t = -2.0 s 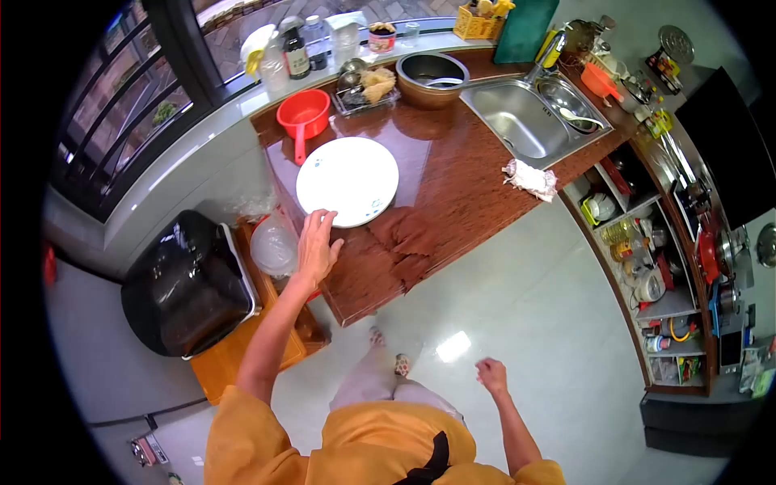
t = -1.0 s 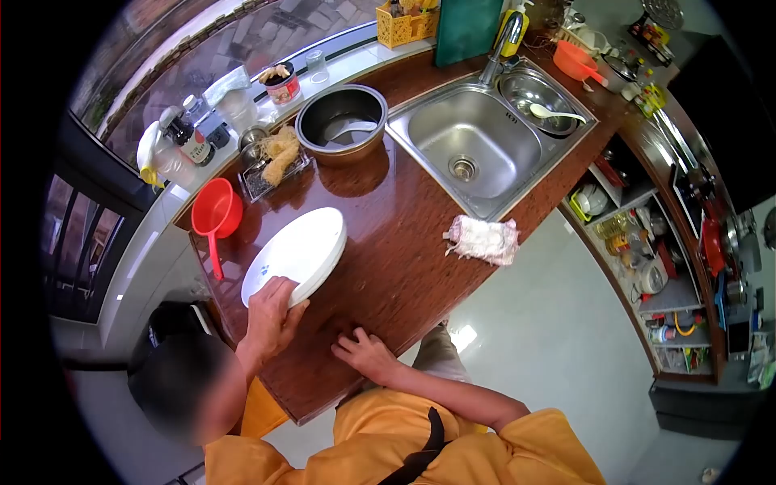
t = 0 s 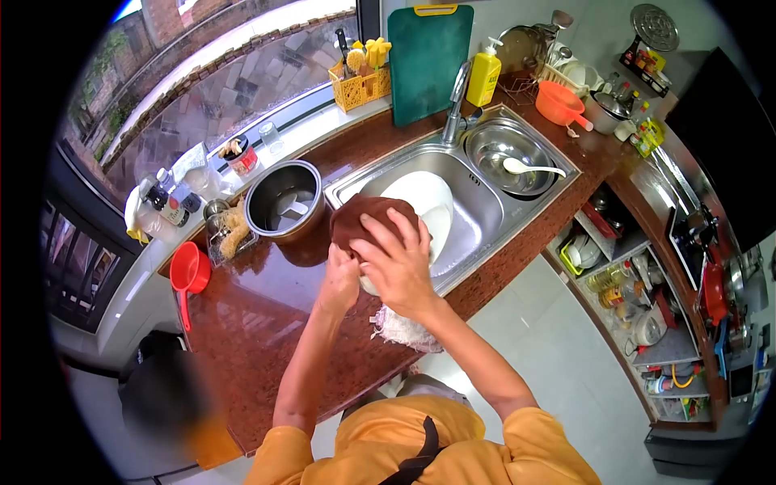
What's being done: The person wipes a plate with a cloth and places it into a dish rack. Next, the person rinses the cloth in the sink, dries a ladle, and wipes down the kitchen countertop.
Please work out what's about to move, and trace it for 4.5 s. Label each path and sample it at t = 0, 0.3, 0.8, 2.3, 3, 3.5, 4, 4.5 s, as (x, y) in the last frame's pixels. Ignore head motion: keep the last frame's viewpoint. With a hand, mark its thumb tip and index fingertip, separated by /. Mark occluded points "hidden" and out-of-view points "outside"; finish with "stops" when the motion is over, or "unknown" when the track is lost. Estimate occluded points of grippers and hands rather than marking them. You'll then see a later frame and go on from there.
white plate with blue flowers: (415, 224) (385, 232) (361, 194) (295, 253) (217, 267) (231, 313) (310, 295) (354, 266)
brown cloth: (370, 222) (413, 168) (384, 258) (338, 237) (207, 372) (170, 391) stops
left hand: (362, 247)/(369, 224) (367, 257)/(368, 238) (327, 219)/(332, 199) (266, 274)/(275, 256) (214, 285)/(217, 284) (186, 331)/(198, 310) (227, 289)/(237, 276) (273, 340)/(275, 333)
right hand: (368, 265)/(361, 242) (425, 178)/(422, 155) (366, 283)/(381, 250) (378, 174)/(360, 183) (263, 327)/(257, 326) (283, 289)/(292, 267) (364, 308)/(369, 278) (406, 285)/(415, 260)

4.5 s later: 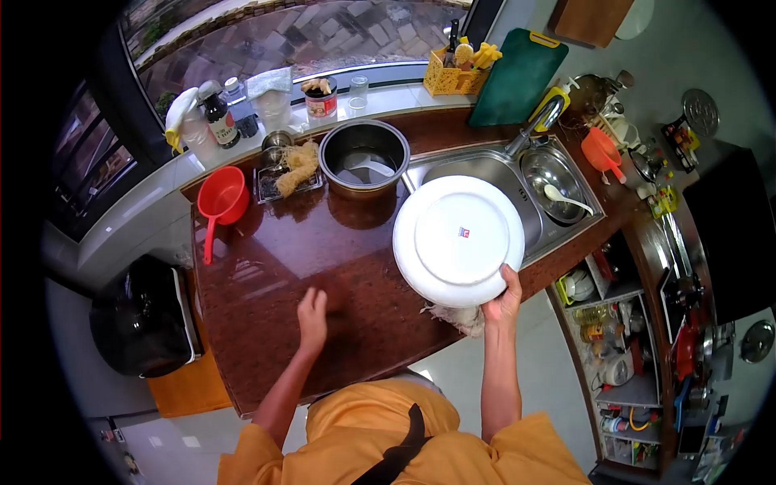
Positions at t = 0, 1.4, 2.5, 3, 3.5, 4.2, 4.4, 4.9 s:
white plate with blue flowers: (458, 240) (416, 233) (366, 299) (355, 295) (353, 315) (354, 300) (327, 302) (195, 375)
brown cloth: (339, 318) (406, 325) (370, 296) (351, 289) (344, 255) (332, 274) (358, 268) (280, 293)
left hand: (323, 295)/(325, 288) (401, 303)/(428, 309) (307, 285)/(328, 283) (302, 289)/(319, 277) (297, 293)/(317, 286) (310, 290)/(317, 277) (285, 302)/(293, 289) (169, 417)/(172, 400)
right hand: (502, 267)/(501, 250) (445, 291)/(458, 262) (411, 354)/(413, 351) (340, 330)/(344, 292) (369, 277)/(354, 264) (336, 285)/(328, 272) (360, 276)/(354, 261) (296, 292)/(288, 274)

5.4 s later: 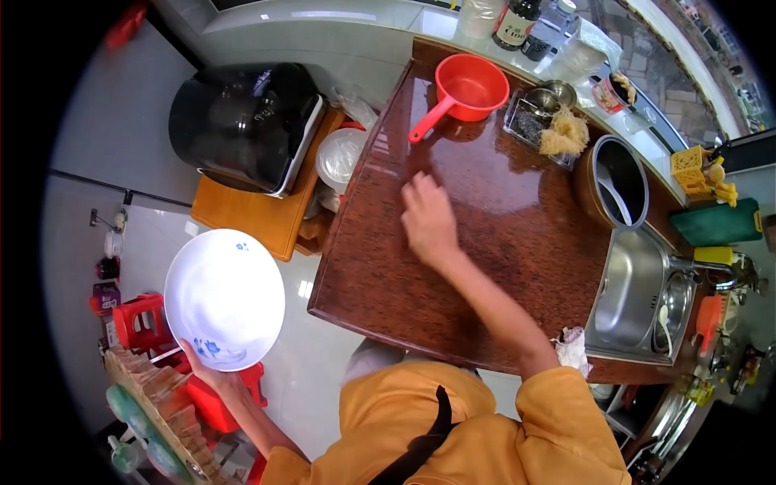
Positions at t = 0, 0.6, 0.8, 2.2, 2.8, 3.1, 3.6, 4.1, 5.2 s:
white plate with blue flowers: (224, 299) (236, 283) (240, 283) (400, 249) (474, 315) (546, 400) outside (554, 483) (674, 450)
brown cloth: (422, 176) (482, 174) (421, 163) (566, 305) (566, 303) (567, 302) (567, 302) (567, 302) hidden
left hand: (180, 341)/(190, 319) (190, 320)/(201, 301) (193, 319)/(203, 301) (336, 245)/(353, 231) (406, 264)/(429, 266) (535, 338)/(535, 343) (588, 435)/(571, 446) (587, 425)/(577, 428) (676, 447)/(679, 441)
right hand: (407, 213)/(411, 188) (469, 183)/(484, 162) (400, 183)/(412, 158) (562, 305)/(582, 294) (501, 380)/(503, 382) (529, 457)/(537, 458) outside outside (669, 455)/(672, 454)

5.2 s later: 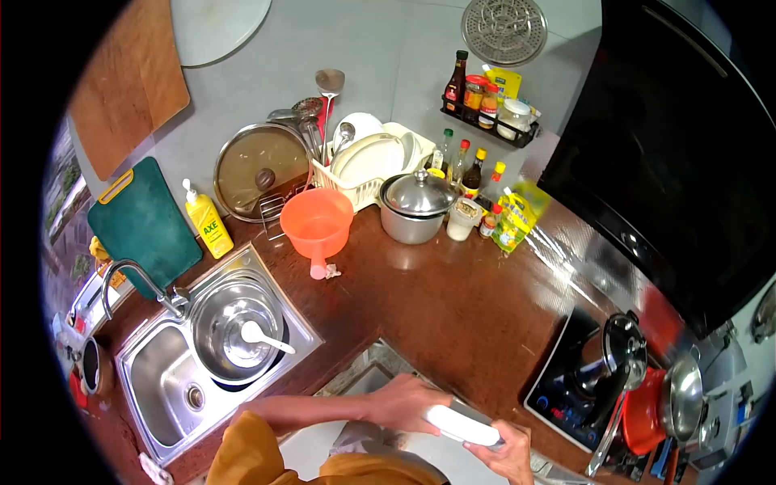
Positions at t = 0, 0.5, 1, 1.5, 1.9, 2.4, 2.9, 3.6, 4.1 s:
white plate with blue flowers: (462, 426) (383, 133) (377, 139) (382, 153) (379, 154) (379, 154) (378, 155) (370, 159) (372, 159)
left hand: (437, 431)/(437, 410) (376, 134)/(365, 125) (377, 134)/(365, 129) (378, 145)/(369, 138) (375, 145)/(365, 137) (374, 144)/(361, 134) (375, 144)/(361, 137) (359, 136)/(363, 134) (362, 136)/(363, 134)
right hand: (465, 446)/(482, 428) (510, 377)/(514, 373) (468, 367)/(467, 363) (462, 366)/(461, 362) (459, 369)/(458, 365) (458, 371)/(458, 367) (457, 376)/(456, 372) (458, 367)/(457, 362) (453, 366)/(456, 362)

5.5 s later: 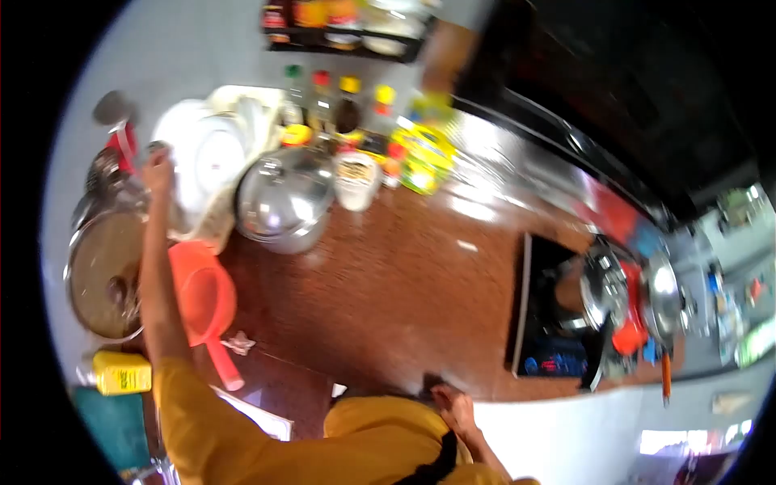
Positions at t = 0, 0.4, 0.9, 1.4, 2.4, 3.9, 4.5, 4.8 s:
left hand: (165, 158)/(163, 149) (155, 245)/(154, 229) outside outside unknown
right hand: (439, 396)/(436, 390) (463, 418)/(460, 414) (435, 455)/(431, 454) outside outside outside outside outside

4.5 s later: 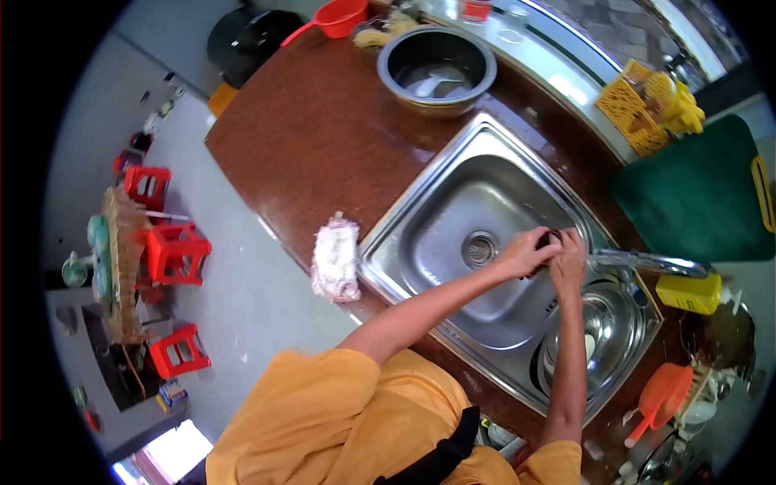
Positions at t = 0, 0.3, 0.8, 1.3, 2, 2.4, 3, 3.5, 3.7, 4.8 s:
brown cloth: (546, 246) (541, 241) (538, 261) (530, 265) (514, 264) (545, 253) (540, 255) (510, 260) (513, 260) (525, 268)
left hand: (559, 248)/(549, 230) (530, 256)/(532, 234) (512, 252)/(508, 245) (538, 222)/(537, 225) (531, 242)/(534, 256) (545, 233)/(539, 233) (538, 225)/(535, 247) (524, 246)/(523, 259) (530, 248)/(534, 255) (535, 234)/(544, 264)
right hand: (552, 241)/(551, 234) (569, 239)/(570, 238) (589, 250)/(580, 245) (556, 279)/(556, 264) (543, 230)/(538, 241) (545, 256)/(551, 246) (546, 249)/(546, 241) (498, 260)/(505, 263) (526, 236)/(525, 243) (553, 267)/(551, 260)

